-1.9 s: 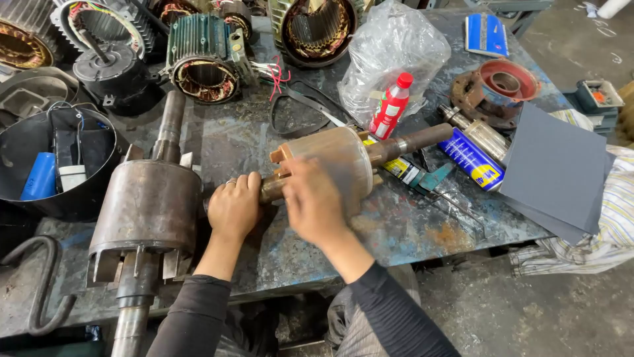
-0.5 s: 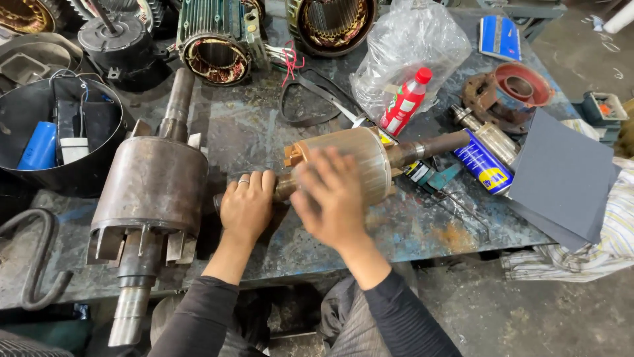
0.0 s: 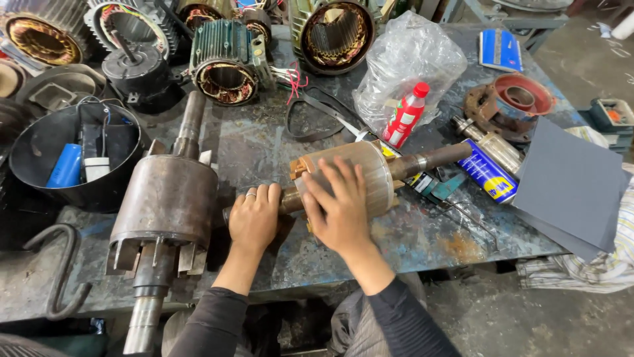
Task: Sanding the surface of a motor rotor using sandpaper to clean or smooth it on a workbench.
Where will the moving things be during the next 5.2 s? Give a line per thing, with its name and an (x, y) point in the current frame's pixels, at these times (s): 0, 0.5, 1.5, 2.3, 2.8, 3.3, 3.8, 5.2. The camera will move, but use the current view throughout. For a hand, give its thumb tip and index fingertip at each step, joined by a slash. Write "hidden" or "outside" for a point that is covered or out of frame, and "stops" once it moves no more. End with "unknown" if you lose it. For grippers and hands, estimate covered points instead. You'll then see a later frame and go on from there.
rusty motor rotor with orange fins: (347, 182) (348, 184) (348, 183) (348, 187) (349, 187) (347, 188) (350, 196) (354, 207)
small worn piece of sandpaper: (323, 191) (313, 194) (314, 196) (337, 176) (350, 176) (347, 176) (358, 177) (357, 193)
left hand: (271, 196)/(273, 199) (274, 197)/(274, 199) (272, 202)/(274, 199) (273, 202)/(276, 197) (272, 209)/(275, 198) (269, 211)/(275, 196) (279, 207)/(278, 204) (287, 226)/(287, 218)
right hand: (305, 195)/(301, 175) (296, 203)/(291, 184) (298, 210)/(293, 189) (308, 179)/(312, 158) (324, 166)/(335, 150) (322, 171)/(332, 152) (327, 176)/(337, 157) (331, 198)/(334, 173)

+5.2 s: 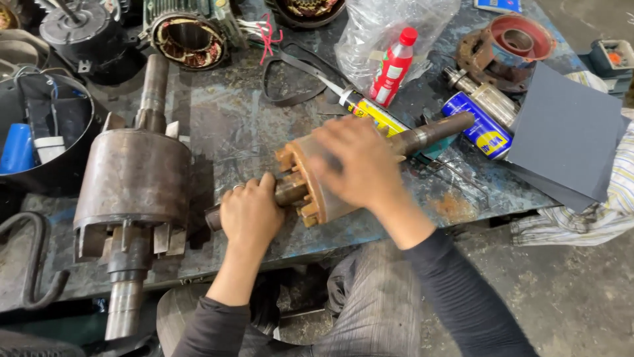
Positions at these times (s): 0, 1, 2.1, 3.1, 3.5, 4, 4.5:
rusty motor rotor with orange fins: (339, 173) (341, 173) (334, 166) (342, 180) stops
small worn piece of sandpaper: (339, 157) (289, 178) (366, 172) (364, 162) (365, 141) (343, 147) (375, 158)
left hand: (268, 198)/(268, 189) (268, 201)/(269, 193) (267, 196)/(264, 188) (269, 201)/(269, 197) (269, 202)/(268, 200) stops
right hand: (309, 165)/(313, 137) (261, 169)/(270, 153) (342, 174)/(357, 142) (333, 164)/(344, 133) (335, 141)/(345, 131) (306, 142)/(335, 142) (345, 164)/(346, 136)

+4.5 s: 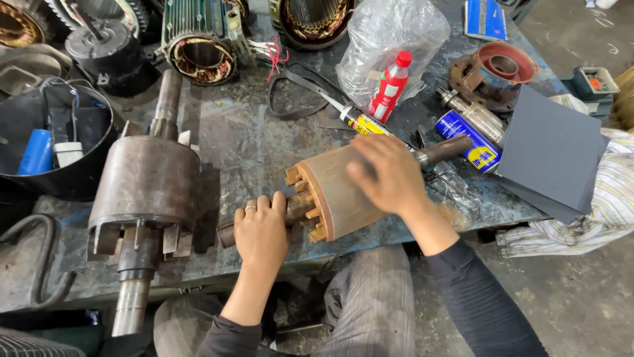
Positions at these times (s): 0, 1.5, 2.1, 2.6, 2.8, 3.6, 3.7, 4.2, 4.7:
rusty motor rotor with orange fins: (346, 191) (319, 154) (327, 160) (340, 167) (335, 174) (342, 180) (346, 182) stops
small worn piece of sandpaper: (374, 167) (355, 148) (381, 172) (403, 177) (398, 179) (407, 188) stops
left hand: (277, 214)/(276, 208) (275, 194)/(261, 169) (342, 147)/(317, 120) (352, 169)/(325, 131) (363, 128)/(332, 140) (400, 166)/(372, 135) (380, 190)/(364, 146) (399, 167)/(369, 135) (359, 153)/(318, 157)
right hand: (347, 171)/(348, 146) (335, 157)/(365, 127) (395, 190)/(413, 172) (414, 185)/(415, 173) (407, 192)/(410, 175) (409, 197)/(421, 172) (411, 202)/(420, 180) (416, 203)/(425, 180) (412, 204)/(418, 193)

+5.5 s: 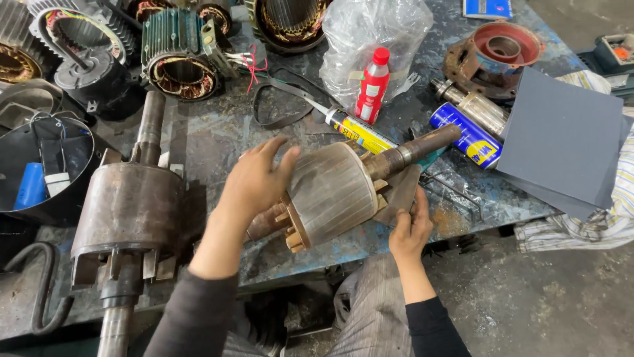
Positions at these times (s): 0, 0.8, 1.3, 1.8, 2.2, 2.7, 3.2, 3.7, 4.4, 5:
small worn piece of sandpaper: (400, 194) (398, 195) (400, 195) (397, 193) (400, 194) (417, 202) (418, 178) (403, 170) (395, 163) (381, 155)
left hand: (301, 151)/(287, 144) (262, 156)/(245, 155) (375, 210)/(373, 167) (377, 195)/(354, 149) (372, 241)/(379, 198) (361, 213)/(318, 149) (352, 185)/(334, 146) (365, 196)/(349, 143) (375, 195)/(354, 143) (373, 203)/(339, 140)
right hand: (411, 207)/(419, 186) (410, 207)/(420, 186) (410, 205)/(418, 183) (410, 204)/(419, 181) (411, 207)/(419, 181) (431, 222)/(438, 209) (411, 190)/(441, 174) (406, 177)/(417, 138) (381, 187)/(384, 139) (356, 156)/(374, 123)

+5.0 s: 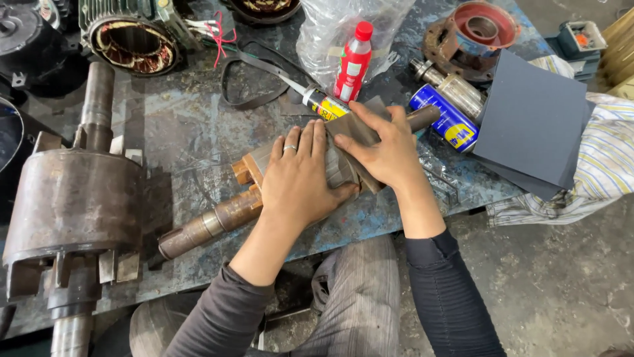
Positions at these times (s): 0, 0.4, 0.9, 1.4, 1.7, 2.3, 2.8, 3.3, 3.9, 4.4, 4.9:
small worn piece of sandpaper: (363, 141) (378, 162) (368, 148) (357, 126) (366, 154) (371, 153) (338, 100) (361, 131) (360, 128) (336, 99) (352, 117)
left hand: (355, 192)/(319, 125) (352, 206)/(312, 128) (348, 200)/(310, 126) (348, 190)/(304, 127) (351, 192)/(304, 126) (351, 189)/(303, 123) (347, 179)/(304, 115) (348, 181)/(306, 122) (351, 188)/(307, 120) (356, 205)/(307, 130) (359, 203)/(309, 129)
right hand: (336, 142)/(355, 105) (346, 164)/(362, 129) (339, 148)/(352, 114) (329, 134)/(344, 99) (343, 156)/(360, 116) (341, 156)/(359, 118) (310, 111)/(325, 76) (332, 136)/(351, 100) (330, 137)/(348, 99) (307, 122)/(321, 88) (328, 130)/(341, 94)

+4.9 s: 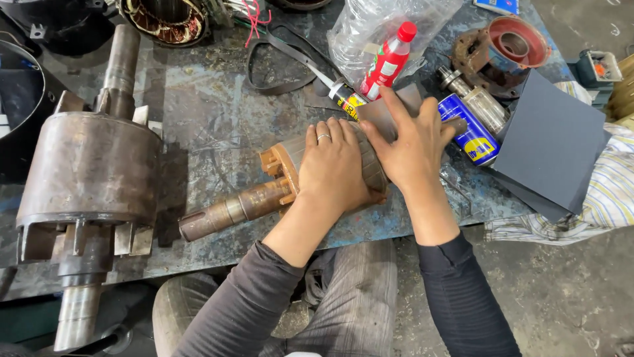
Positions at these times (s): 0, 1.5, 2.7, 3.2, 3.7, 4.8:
rusty motor rotor with orange fins: (329, 174) (330, 184) (330, 176) (328, 170) (328, 158) (311, 138)
small worn piece of sandpaper: (390, 117) hidden (382, 116) (392, 141) (400, 166) (403, 150)
left hand: (382, 204)/(342, 123) (370, 186)/(346, 133) (385, 206)/(347, 124) (378, 194)/(341, 122) (397, 142)/(334, 119) (344, 105)/(309, 94)
right hand: (363, 127)/(383, 92) (333, 120)/(336, 95) (365, 125)/(372, 84) (377, 134)/(386, 104) (383, 149)/(394, 128) (371, 149)/(437, 108)

